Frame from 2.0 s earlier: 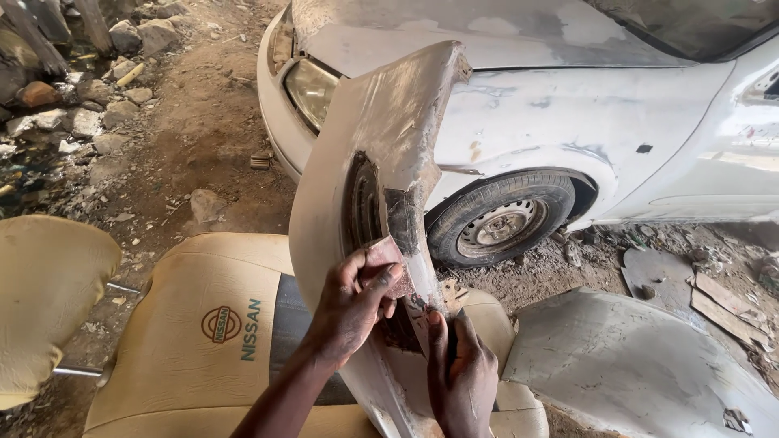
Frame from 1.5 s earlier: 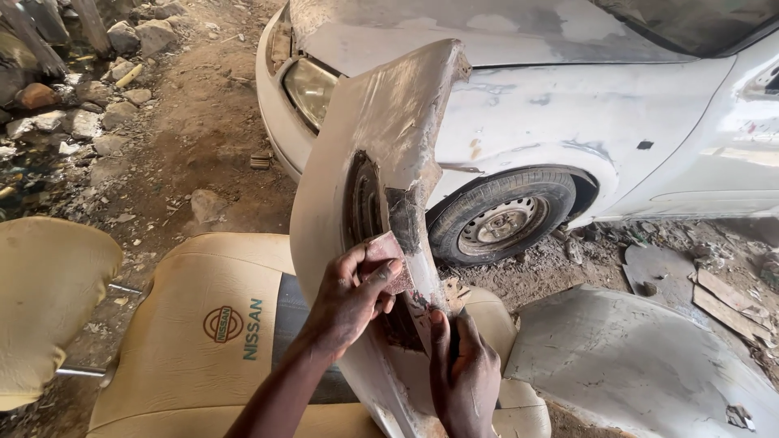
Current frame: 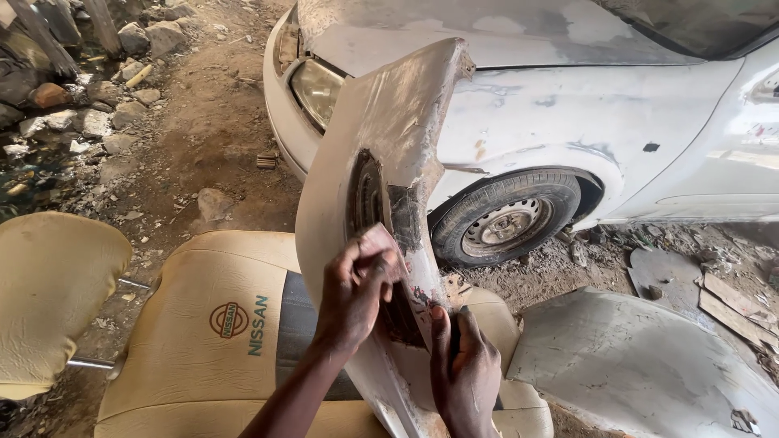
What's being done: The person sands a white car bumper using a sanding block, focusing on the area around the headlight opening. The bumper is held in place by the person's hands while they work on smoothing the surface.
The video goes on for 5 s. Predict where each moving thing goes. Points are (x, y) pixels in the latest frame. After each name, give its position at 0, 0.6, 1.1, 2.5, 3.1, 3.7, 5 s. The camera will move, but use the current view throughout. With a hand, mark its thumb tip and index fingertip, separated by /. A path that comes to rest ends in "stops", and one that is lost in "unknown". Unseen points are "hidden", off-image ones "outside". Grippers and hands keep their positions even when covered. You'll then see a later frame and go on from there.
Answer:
pink sandpaper piece: (382, 249) (384, 252) (389, 262) (394, 268) (383, 249) (391, 260) (361, 234)
left hand: (391, 252)/(395, 254) (393, 253)/(394, 244) (399, 267)/(400, 250) (402, 269)/(402, 248) (394, 249)/(397, 244) (403, 261)/(405, 250) (366, 233)/(366, 239)

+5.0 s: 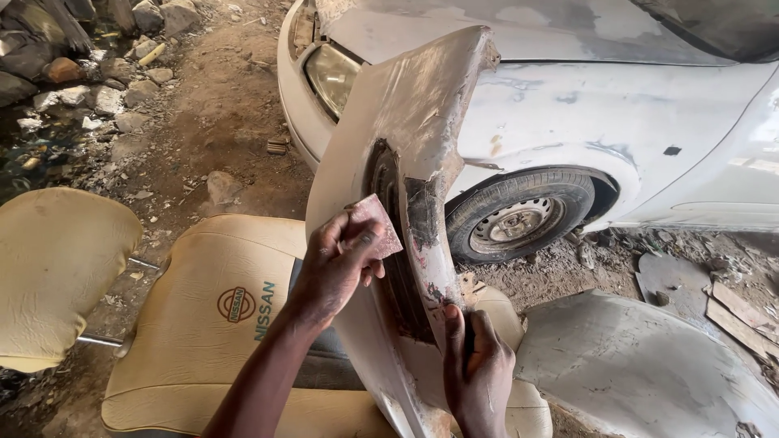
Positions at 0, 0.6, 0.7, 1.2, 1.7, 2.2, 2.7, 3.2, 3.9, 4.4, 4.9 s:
pink sandpaper piece: (375, 226) (367, 230) (373, 235) (386, 242) (388, 238) (393, 241) (395, 240) (402, 243) (410, 259) (405, 250) (401, 242)
left hand: (381, 226)/(380, 232) (372, 233)/(379, 218) (379, 236)/(381, 221) (391, 244)/(398, 225) (397, 237)/(401, 225) (399, 239)/(406, 237) (402, 241)/(407, 243) (409, 244)/(421, 231) (418, 260)/(404, 276) (411, 250)/(410, 233) (404, 243)/(405, 250)

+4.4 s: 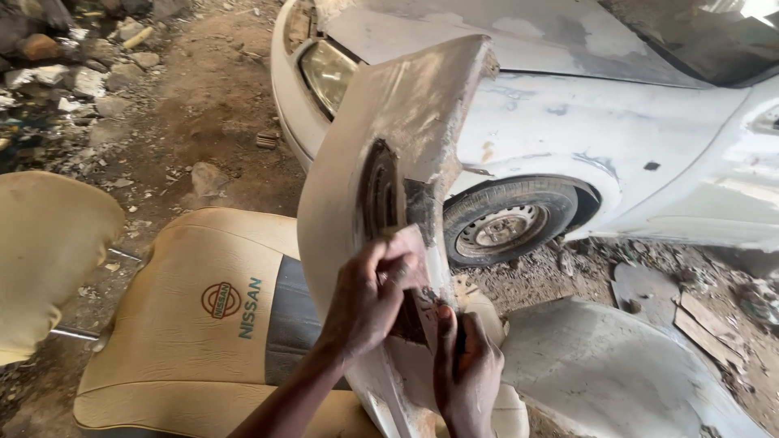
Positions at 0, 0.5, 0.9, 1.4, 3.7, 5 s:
pink sandpaper piece: (404, 254) (400, 247) (395, 247) (395, 250) (378, 263) (398, 238)
white car bumper: (385, 224) (384, 223) (384, 224) (383, 222) (428, 263) (389, 224)
left hand: (412, 256)/(409, 238) (405, 248)/(404, 255) (405, 247)/(401, 257) (405, 250)/(402, 262) (389, 255)/(375, 286) (401, 237)/(389, 256)
right hand: (447, 311)/(449, 342) (445, 311)/(453, 348) (446, 312)/(450, 346) (446, 311)/(452, 345) (449, 316)/(454, 345) (447, 321)/(463, 361)

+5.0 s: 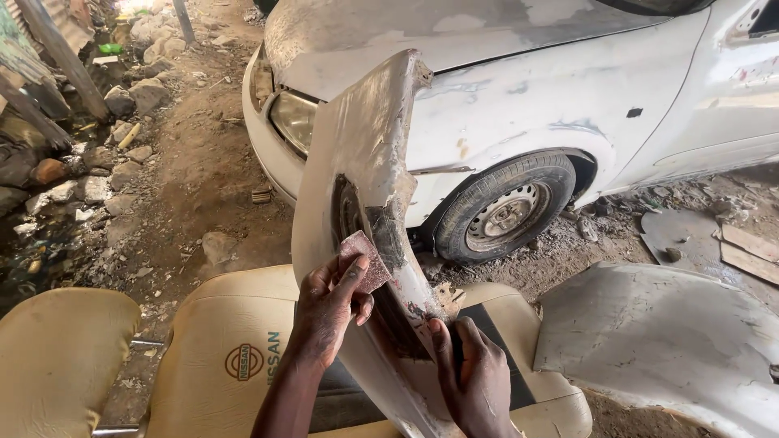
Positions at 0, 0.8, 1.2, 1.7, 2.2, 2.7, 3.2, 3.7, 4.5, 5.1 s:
pink sandpaper piece: (364, 260) (370, 257) (359, 236) (362, 234) (363, 240) (363, 248) (362, 242) (363, 244) (364, 248) (375, 269)
left hand: (365, 259)/(360, 280) (372, 256)/(369, 272) (363, 236)/(353, 258) (367, 232)/(353, 257) (369, 241)/(362, 255) (369, 245)/(360, 257) (365, 238)/(360, 255) (365, 241)/(359, 259) (366, 244)/(366, 258) (375, 261)/(382, 262)
right hand: (436, 325)/(461, 359) (434, 325)/(455, 358) (432, 326)/(448, 354) (433, 327)/(450, 354) (433, 328)/(447, 353) (433, 329)/(453, 357) (435, 330)/(449, 355) (435, 330)/(443, 350) (436, 329)/(455, 360) (437, 328)/(456, 358)

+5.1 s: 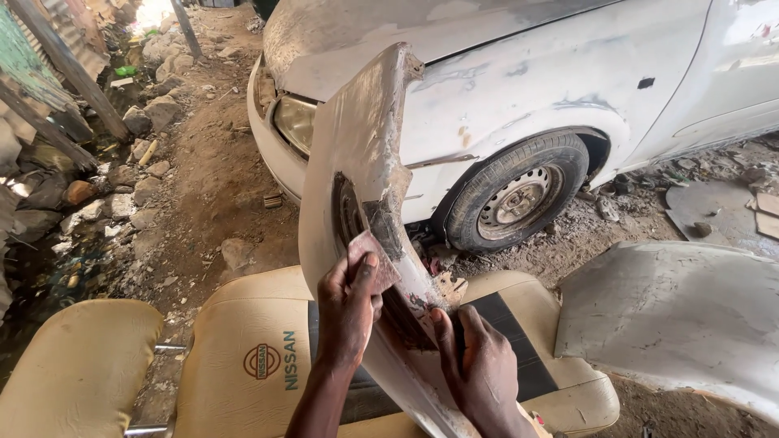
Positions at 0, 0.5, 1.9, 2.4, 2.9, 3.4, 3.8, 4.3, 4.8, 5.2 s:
pink sandpaper piece: (371, 260) (362, 252) (373, 264) (379, 278) (383, 280) (372, 263) (373, 266) (372, 259) stops
left hand: (370, 253)/(379, 253) (362, 252)/(372, 252) (371, 262)/(380, 252) (378, 277)/(383, 265) (380, 279)/(388, 268) (370, 261)/(380, 253) (372, 264)/(380, 256) (369, 257)/(375, 244) (369, 257)/(371, 246) (367, 260)/(377, 263)

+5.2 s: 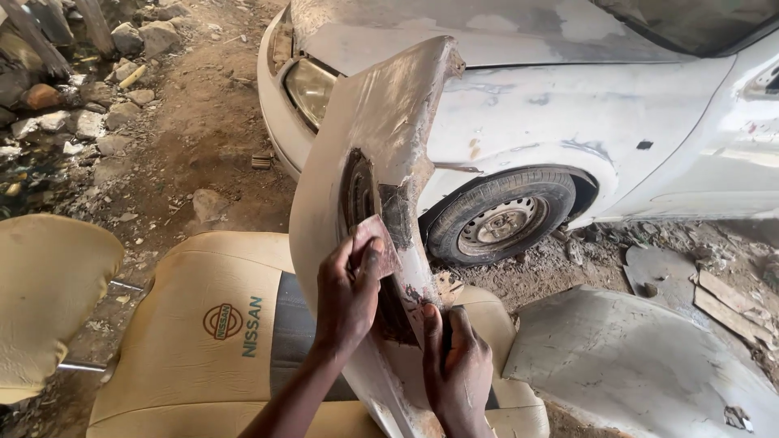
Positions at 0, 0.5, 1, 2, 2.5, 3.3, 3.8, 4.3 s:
pink sandpaper piece: (375, 246) (376, 246) (379, 240) (381, 256) (384, 261) (381, 251) (388, 259) (384, 264)
left hand: (376, 245)/(382, 251) (376, 243)/(384, 252) (378, 238)/(388, 240) (380, 254)/(385, 245) (383, 257)/(395, 254) (381, 252)/(391, 256) (388, 256)/(396, 251) (385, 258)/(397, 266)

